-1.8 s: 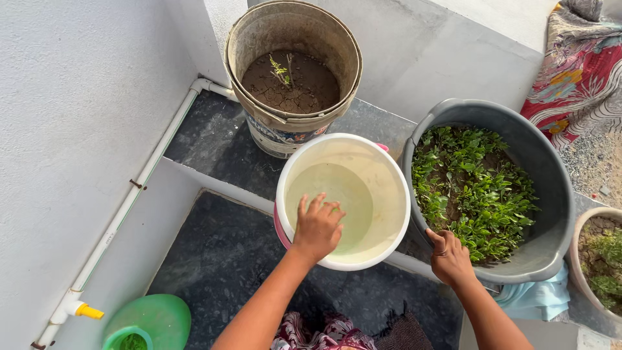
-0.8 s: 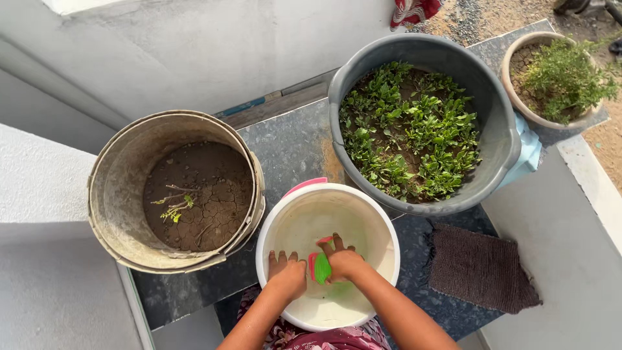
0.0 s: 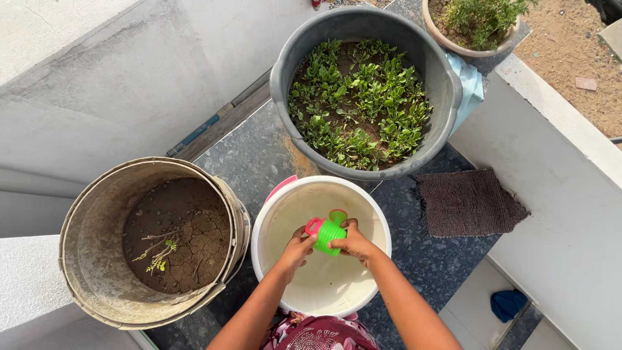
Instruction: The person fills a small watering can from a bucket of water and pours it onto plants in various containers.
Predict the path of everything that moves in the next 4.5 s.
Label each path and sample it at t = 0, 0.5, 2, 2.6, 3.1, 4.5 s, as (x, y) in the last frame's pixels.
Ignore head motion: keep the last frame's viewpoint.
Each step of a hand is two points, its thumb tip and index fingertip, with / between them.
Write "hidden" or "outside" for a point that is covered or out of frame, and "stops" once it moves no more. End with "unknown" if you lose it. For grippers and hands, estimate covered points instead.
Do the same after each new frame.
small green and pink watering can: (328, 234) (314, 232) (313, 240) (317, 244) (253, 240) (99, 247)
left hand: (315, 238)/(307, 230) (318, 248)/(309, 223) (298, 227)/(292, 213) (299, 237)/(288, 211) (107, 267)/(94, 252) (124, 263)/(129, 259)
right hand: (328, 244)/(342, 224) (317, 268)/(321, 220) (315, 260)/(321, 229) (308, 265)/(333, 218) (261, 261)/(286, 195) (135, 270)/(112, 198)

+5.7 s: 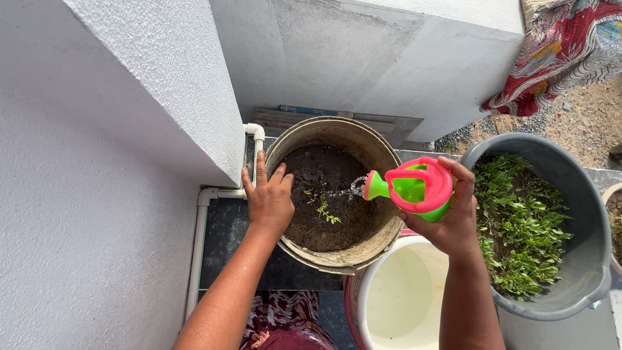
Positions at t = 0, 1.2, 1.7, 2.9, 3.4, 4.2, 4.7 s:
small green and pink watering can: (419, 190) (365, 153) (403, 166) (372, 207) (402, 205) (403, 276) (386, 276)
left hand: (281, 191)/(290, 177) (279, 190)/(284, 166) (279, 190)/(291, 171) (286, 191)/(294, 180) (280, 189)/(285, 179) (387, 267)/(403, 230) (379, 250)/(399, 227)
right hand: (398, 212)/(444, 161) (346, 180)/(383, 117) (381, 187)/(428, 132) (362, 240)/(352, 176) (377, 223)/(421, 186) (402, 281)/(423, 260) (390, 272)/(397, 268)

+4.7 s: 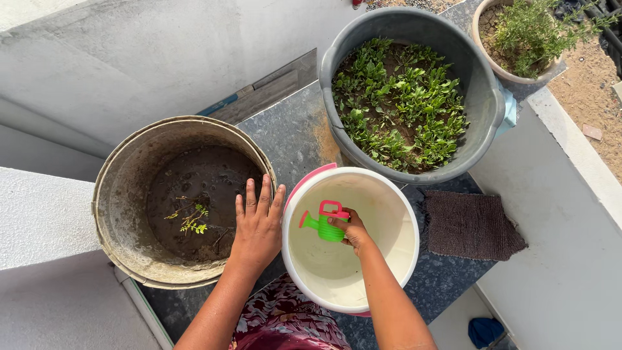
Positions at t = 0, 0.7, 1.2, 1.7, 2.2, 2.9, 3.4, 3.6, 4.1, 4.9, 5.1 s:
small green and pink watering can: (330, 224) (332, 219) (342, 213) (341, 204) (272, 199) (190, 214) (173, 234) (187, 229) (213, 218) (109, 174) (104, 163)
left hand: (277, 218)/(280, 187) (276, 217)/(281, 186) (274, 216)/(276, 184) (271, 221)/(275, 199) (148, 221)/(122, 196) (141, 219)/(128, 191) (132, 221)/(124, 192) (132, 219)/(124, 190) (127, 221)/(121, 189) stops
right hand: (328, 220)/(340, 209) (330, 210)/(344, 210) (334, 229)/(355, 198) (342, 227)/(364, 182) (268, 228)/(291, 172) (203, 238)/(176, 188) (193, 260)/(150, 209) (206, 257)/(167, 206) (233, 246)/(194, 192) (138, 198)/(74, 150) (135, 184)/(71, 149)

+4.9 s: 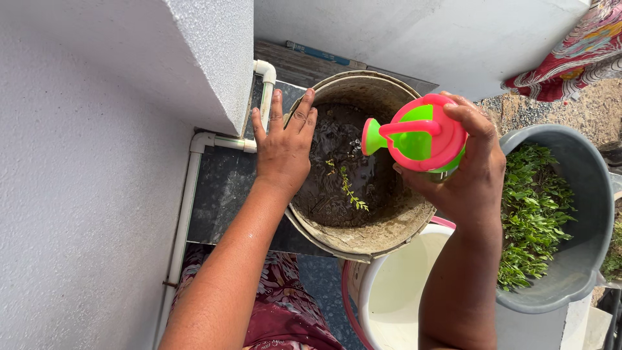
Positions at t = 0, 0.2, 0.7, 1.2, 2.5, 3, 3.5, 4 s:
small green and pink watering can: (424, 137) (427, 124) (454, 164) (461, 222) (474, 265) (397, 255) (382, 249) (383, 246)
left hand: (295, 136)/(314, 110) (295, 138)/(313, 111) (299, 138)/(314, 123) (300, 138)/(315, 126) (330, 157)/(330, 117) (333, 165)/(344, 132) (336, 164)/(341, 129) (334, 163)/(337, 129)
right hand: (395, 163)/(453, 108) (402, 149)/(449, 103) (437, 188)/(460, 140) (446, 247)/(447, 199) (499, 286)/(507, 246) (396, 267)/(409, 237) (379, 251)/(392, 234) (380, 248)/(396, 234)

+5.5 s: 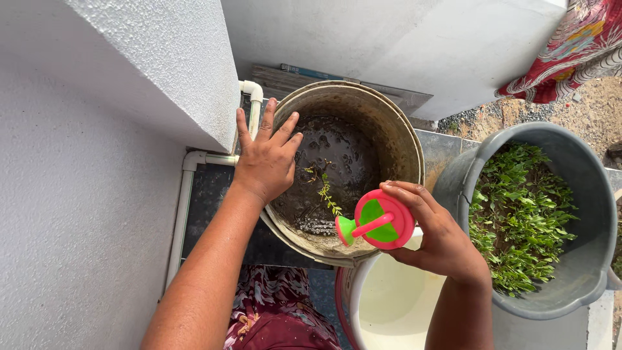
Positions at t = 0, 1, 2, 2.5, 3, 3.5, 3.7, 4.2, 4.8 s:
small green and pink watering can: (382, 220) (382, 201) (391, 128) (361, 147) (360, 156) (397, 163) (439, 198) (422, 270) (376, 266)
left hand: (289, 156)/(299, 137) (283, 155)/(295, 133) (281, 152)/(294, 129) (281, 150)/(293, 129) (284, 150)/(297, 130) (283, 154)/(303, 138) (283, 156)/(311, 145) (277, 155)/(309, 140) (277, 160)/(305, 145)
right hand: (383, 250)/(386, 186) (387, 230)/(380, 168) (388, 157)/(383, 99) (362, 171)/(330, 131) (355, 185)/(307, 174) (373, 191)/(416, 138) (441, 217)/(481, 179) (418, 289)/(434, 246) (371, 273)/(382, 245)

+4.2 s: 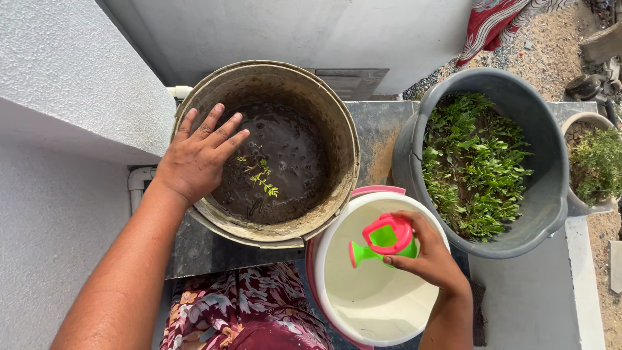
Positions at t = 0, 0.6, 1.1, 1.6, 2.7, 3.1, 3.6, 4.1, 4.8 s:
small green and pink watering can: (389, 240) (356, 248) (357, 240) (357, 237) (371, 200) (311, 172) (257, 153) (241, 152) (257, 110)
left hand: (216, 154)/(246, 131) (217, 158)/(244, 137) (218, 158)/(243, 138) (218, 158)/(243, 137) (231, 164)/(237, 158) (229, 163)/(234, 166) (210, 151)/(224, 124) (205, 151)/(219, 121) (206, 148)/(225, 130)
right hand: (388, 261)/(397, 214) (352, 256)/(360, 226) (353, 244)/(366, 220) (353, 240)/(367, 220) (364, 240)/(395, 170) (307, 214)/(319, 136) (263, 196)/(251, 112) (249, 192)/(228, 108) (268, 147)/(237, 72)

